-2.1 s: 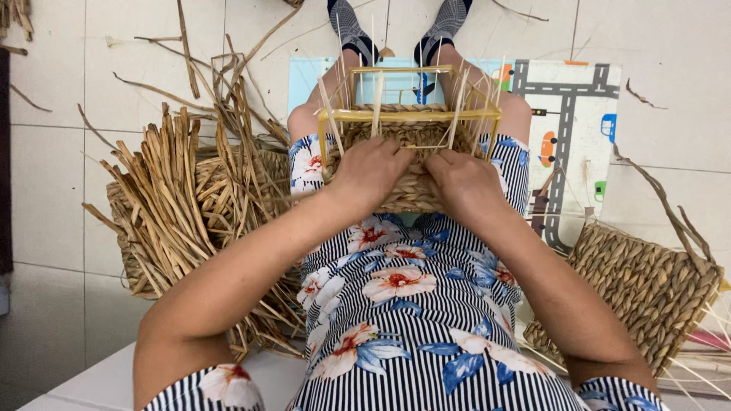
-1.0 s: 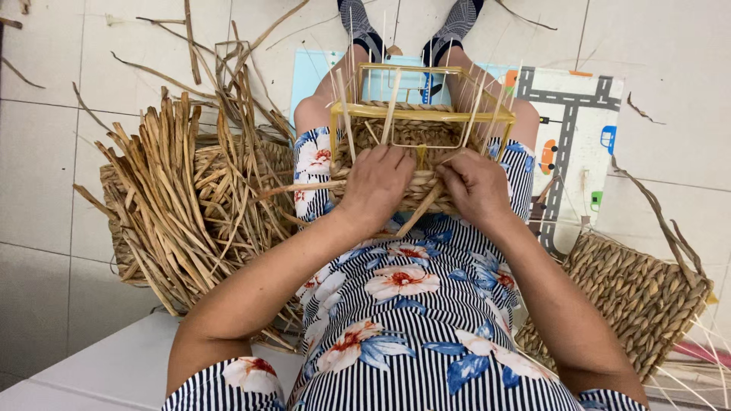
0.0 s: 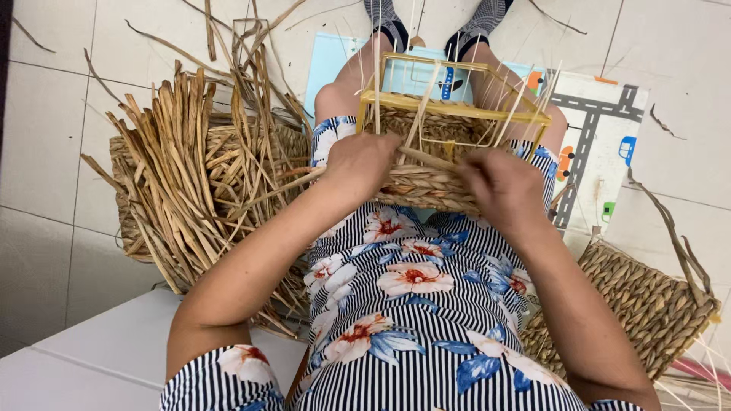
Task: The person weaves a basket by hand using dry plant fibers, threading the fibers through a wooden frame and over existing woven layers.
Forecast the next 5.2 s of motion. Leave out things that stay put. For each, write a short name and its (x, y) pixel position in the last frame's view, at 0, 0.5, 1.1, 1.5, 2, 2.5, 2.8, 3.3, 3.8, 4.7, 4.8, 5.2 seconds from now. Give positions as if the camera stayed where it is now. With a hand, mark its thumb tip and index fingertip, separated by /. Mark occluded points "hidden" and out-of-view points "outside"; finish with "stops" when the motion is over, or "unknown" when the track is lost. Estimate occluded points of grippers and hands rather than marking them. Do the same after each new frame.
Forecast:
long thin brown fiber strand: (423, 158) (346, 99) (367, 257) (396, 248) (397, 242) (394, 236) (393, 238) (385, 247) (389, 258) (384, 253) stops
short reddish-tipped fiber strand: (286, 185) (370, 191) (482, 199) (512, 170) (515, 133) (494, 212) (513, 164) (404, 185) (319, 202) (440, 132) (456, 123) (328, 178)
left hand: (389, 157)/(391, 149) (407, 181)/(405, 175) (455, 151)/(456, 147) (435, 152)/(434, 150) (432, 166)/(421, 159) (417, 161)/(418, 147) (408, 168)/(407, 172) (394, 211)/(388, 210) (326, 186)/(340, 184) (440, 164)/(436, 166) (443, 173)/(435, 175) (416, 170)/(414, 165)
right hand: (460, 167)/(468, 160) (448, 165)/(456, 166) (460, 171)/(467, 158) (453, 164)/(462, 159) (460, 155)/(467, 152) (453, 158)/(460, 154) (466, 160)/(469, 164) (428, 170)/(425, 159) (405, 189)/(392, 170) (449, 183)/(451, 181) (457, 173)/(454, 168) (443, 164)/(442, 160)

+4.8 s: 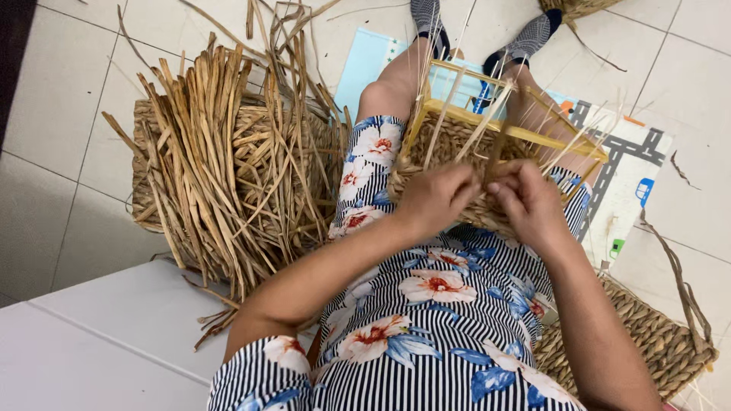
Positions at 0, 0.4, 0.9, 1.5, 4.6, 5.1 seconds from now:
partly woven basket with yellow frame: (491, 151) (495, 155) (498, 155) (497, 156) (524, 172) (514, 170)
short reddish-tipped fiber strand: (500, 143) (360, 178) (394, 173) stops
left hand: (477, 190)/(468, 190) (453, 182)/(451, 177) (310, 131)/(260, 136) (193, 173)/(185, 143) (144, 132)/(142, 136) (235, 170)/(200, 144)
right hand: (490, 192)/(488, 186) (477, 181)/(477, 177) (497, 187)/(500, 185) (509, 187)/(511, 188) (583, 211)/(581, 210) (576, 237)/(575, 235)

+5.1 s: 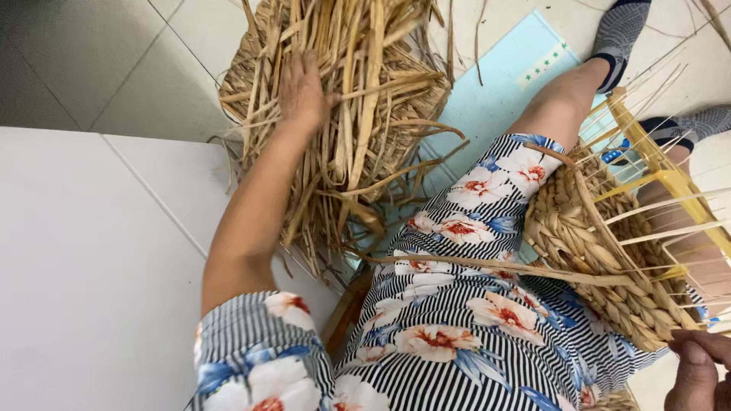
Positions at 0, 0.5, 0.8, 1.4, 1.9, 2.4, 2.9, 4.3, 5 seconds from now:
partly woven basket with yellow frame: (628, 234) (632, 230) (640, 229) (643, 236) (648, 230) (644, 238) (644, 238) (659, 245) (650, 249)
wide pale fiber strand: hidden hidden hidden hidden (312, 76) (580, 201) (514, 175) (453, 165) (476, 206)
long thin brown fiber strand: (497, 266) (497, 266) (497, 266) (497, 266) (497, 266) (497, 266) (497, 266) (511, 266) (508, 215)
short reddish-tipped fiber strand: (588, 205) (588, 205) (588, 205) (588, 205) (588, 205) (588, 205) (588, 205) (567, 166) (572, 189)
left hand: (336, 99)/(317, 56) (371, 135)/(361, 121) (361, 121)/(357, 115) (324, 97)/(321, 92) (299, 40)/(297, 28) (426, 124)/(427, 118) (440, 105)/(454, 108) (597, 242)/(603, 239) (613, 283)/(617, 264)
right hand: (680, 337)/(679, 335) (678, 356)/(678, 356) (671, 343)/(673, 348) (655, 330)/(659, 330) (654, 307)/(657, 306) outside (560, 264)/(612, 211) (612, 279)/(620, 276) (637, 259)/(640, 259)

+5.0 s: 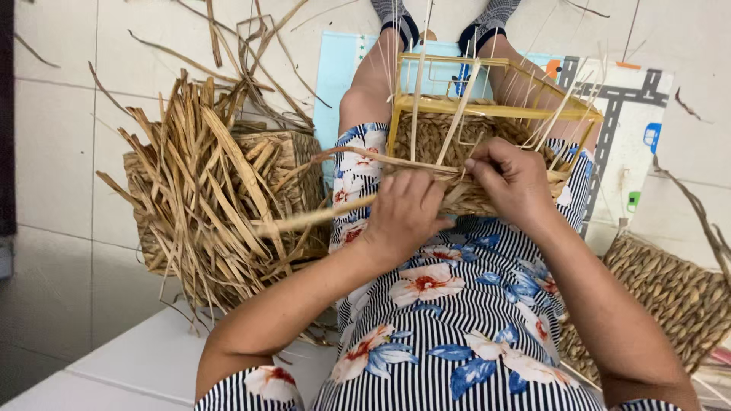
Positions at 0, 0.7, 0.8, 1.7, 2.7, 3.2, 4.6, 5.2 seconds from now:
wide pale fiber strand: (320, 215) (279, 225) (276, 221) hidden (253, 168) (286, 80) (288, 191) (288, 202)
long thin brown fiber strand: (352, 201) (305, 161) (305, 164) (300, 186) (282, 201) (282, 215) (238, 154) (317, 84)
short reddish-tipped fiber strand: (365, 154) (343, 155) (339, 155) hidden hidden hidden hidden (356, 150)
left hand: (451, 198)/(443, 182) (421, 168)/(425, 158) (424, 177)/(430, 165) (399, 175)/(408, 165) (384, 169)/(389, 159) (409, 158)/(403, 156) (371, 160)/(369, 153) (383, 173)/(378, 164)
right hand: (471, 159)/(473, 158) (446, 173)/(450, 158) (445, 170)/(448, 161) (437, 172)/(432, 167) (443, 158)/(449, 155) (429, 172)/(435, 167) (421, 160)/(417, 155) (400, 170)/(405, 163)

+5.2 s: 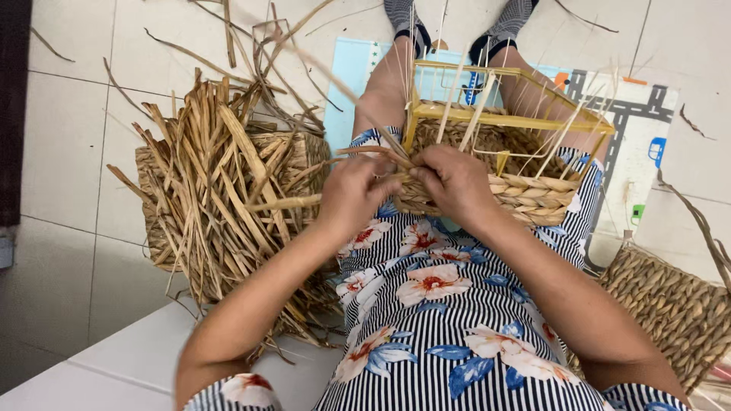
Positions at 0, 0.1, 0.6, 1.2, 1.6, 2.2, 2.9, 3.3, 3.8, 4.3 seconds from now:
wide pale fiber strand: (299, 201) (307, 200) (363, 182) (350, 187) (345, 196) (375, 185) (278, 126) (389, 64) (392, 76) (387, 109)
long thin brown fiber strand: (337, 86) hidden hidden hidden (333, 147) (285, 145) (491, 271) (468, 287) (468, 286) (461, 303)
short reddish-tipped fiber strand: (371, 151) (392, 139) (437, 63) (436, 104) (367, 143) hidden hidden hidden hidden hidden
left hand: (394, 175)/(389, 166) (399, 162)/(394, 154) (397, 138)/(407, 131) (389, 144)/(389, 133) (286, 127)/(303, 128) (375, 156)/(374, 155) (377, 153)/(384, 152) (403, 144)/(408, 149) (408, 154)/(420, 156) (409, 159)/(415, 161)
right hand: (411, 172)/(415, 166) (413, 173)/(418, 168) (407, 159)/(409, 156) (408, 168)/(404, 159) (408, 167)/(405, 157) (413, 165)/(414, 152) (403, 191)/(407, 183) (424, 183)/(417, 164) (426, 175)/(415, 167) (431, 202)/(428, 184)

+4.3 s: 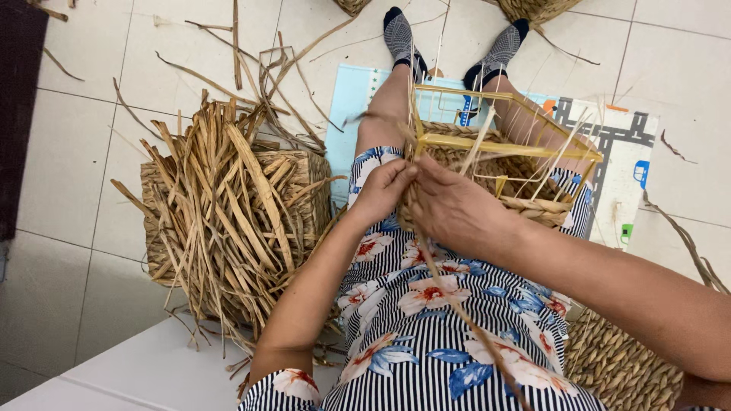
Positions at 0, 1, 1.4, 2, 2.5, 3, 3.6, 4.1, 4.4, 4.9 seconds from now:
wide pale fiber strand: (394, 123) (483, 226) (470, 219) (451, 209) (462, 201) (547, 208) (526, 200) (537, 214) (536, 212) (544, 213)
long thin brown fiber strand: (463, 311) (560, 146) hidden hidden hidden (481, 235) (494, 261) (484, 242) (525, 207) (599, 143)
left hand: (413, 171)/(418, 173) (435, 174)/(430, 170) (424, 176)/(427, 164) (438, 177)/(432, 172) (445, 189)/(449, 182) (449, 192)/(447, 187) (456, 187)/(449, 185) (459, 178)/(468, 169) (466, 188)/(460, 188) (469, 188)/(470, 184)
right hand: (435, 210)/(432, 194) (530, 233)/(533, 216) (441, 193)/(436, 194) (467, 198)/(471, 190) (481, 213)/(487, 204) (459, 191)/(458, 186) (497, 200)/(503, 188) (493, 220)/(501, 214) (491, 222)/(493, 224) (490, 206)/(496, 199)

